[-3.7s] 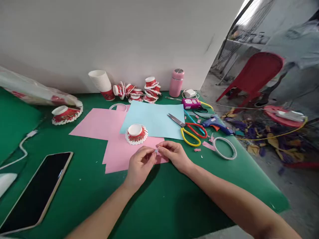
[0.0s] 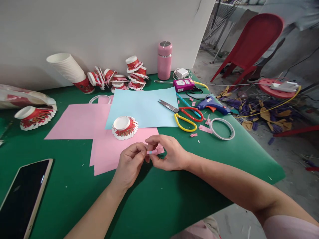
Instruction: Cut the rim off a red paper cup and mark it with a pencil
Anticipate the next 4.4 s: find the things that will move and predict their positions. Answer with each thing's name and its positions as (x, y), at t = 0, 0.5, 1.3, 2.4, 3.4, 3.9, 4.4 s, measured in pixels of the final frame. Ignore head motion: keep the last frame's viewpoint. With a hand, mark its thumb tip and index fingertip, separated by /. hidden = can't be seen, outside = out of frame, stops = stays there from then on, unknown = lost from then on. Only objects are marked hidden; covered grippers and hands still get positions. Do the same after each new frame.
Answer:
small pink paper strip: (152, 152) (152, 152) (152, 152) (151, 152) (148, 145) (149, 145) (146, 148)
left hand: (147, 150)/(145, 157) (147, 150)/(145, 156) (147, 149)/(145, 156) (148, 150)/(144, 157) (141, 142)/(144, 147) (146, 145)/(147, 144) (144, 143)/(144, 144)
right hand: (153, 155)/(146, 144) (153, 155)/(147, 144) (154, 155)/(147, 146) (154, 155)/(148, 146) (153, 142)/(152, 139) (152, 142)/(151, 140) (145, 151)/(150, 151)

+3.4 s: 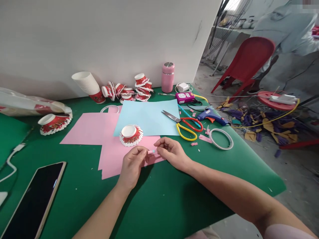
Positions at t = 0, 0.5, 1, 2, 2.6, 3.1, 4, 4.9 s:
left hand: (146, 149)/(149, 153) (151, 151)/(151, 151) (150, 149)/(149, 151) (152, 153)/(154, 157) (151, 155)/(154, 154) (150, 156)/(155, 151) (152, 155)/(155, 155) (149, 155)/(153, 155)
right hand: (157, 150)/(156, 147) (156, 149)/(155, 147) (150, 157)/(154, 158) (154, 156)/(149, 154) (154, 154)/(154, 157) (154, 152)/(154, 156) (156, 154)/(156, 158) (157, 154)/(156, 158)

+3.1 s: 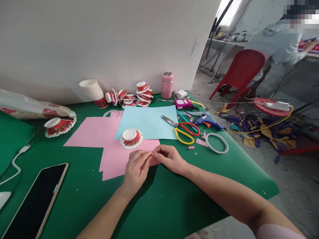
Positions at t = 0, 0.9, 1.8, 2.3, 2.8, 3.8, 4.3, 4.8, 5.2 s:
small pink paper strip: (152, 154) (153, 156) (152, 156) (149, 152) stops
left hand: (149, 157)/(154, 154) (151, 157)/(154, 157) (149, 157)/(152, 157) (147, 150)/(147, 153) (147, 153)/(146, 155) (146, 152)/(147, 151) (146, 151)/(147, 151) (148, 153)/(150, 154) (147, 153)/(149, 153)
right hand: (153, 154)/(153, 158) (155, 156)/(155, 160) (156, 157)/(155, 160) (153, 151)/(154, 153) (150, 150)/(149, 152) (151, 148)/(151, 151) (148, 149)/(146, 151) (150, 150)/(149, 153) (151, 150)/(150, 153)

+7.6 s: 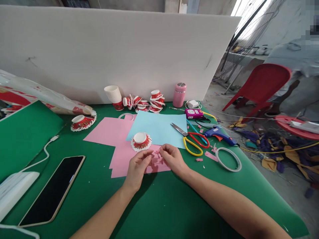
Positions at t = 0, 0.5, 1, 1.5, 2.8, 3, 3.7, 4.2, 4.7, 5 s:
left hand: (151, 155)/(153, 152) (156, 157)/(156, 161) (151, 151)/(149, 154) (150, 150)/(152, 158) (155, 158)/(152, 158) (153, 158)/(153, 157) (153, 158)/(155, 156) stops
right hand: (159, 151)/(160, 154) (159, 156)/(158, 159) (154, 156)/(154, 157) (157, 154)/(158, 157) (160, 155)/(157, 157) stops

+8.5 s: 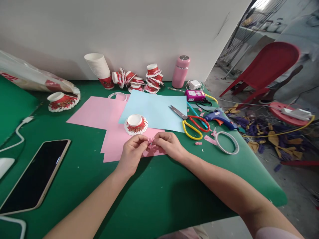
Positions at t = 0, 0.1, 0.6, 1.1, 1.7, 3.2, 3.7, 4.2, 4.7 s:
left hand: (150, 141)/(149, 142) (150, 141)/(149, 141) (151, 140)/(149, 140) (152, 139)/(151, 141) (151, 137)/(150, 140) (148, 138)/(148, 141) (149, 136)/(149, 138) (151, 139)/(149, 141) (155, 141)/(154, 147)
right hand: (154, 140)/(154, 145) (154, 140)/(154, 144) (154, 140)/(154, 144) (153, 141)/(154, 145) (154, 137)/(155, 142) (152, 141)/(154, 144) (153, 135)/(156, 139) (158, 133)/(157, 135) (154, 138)/(156, 140)

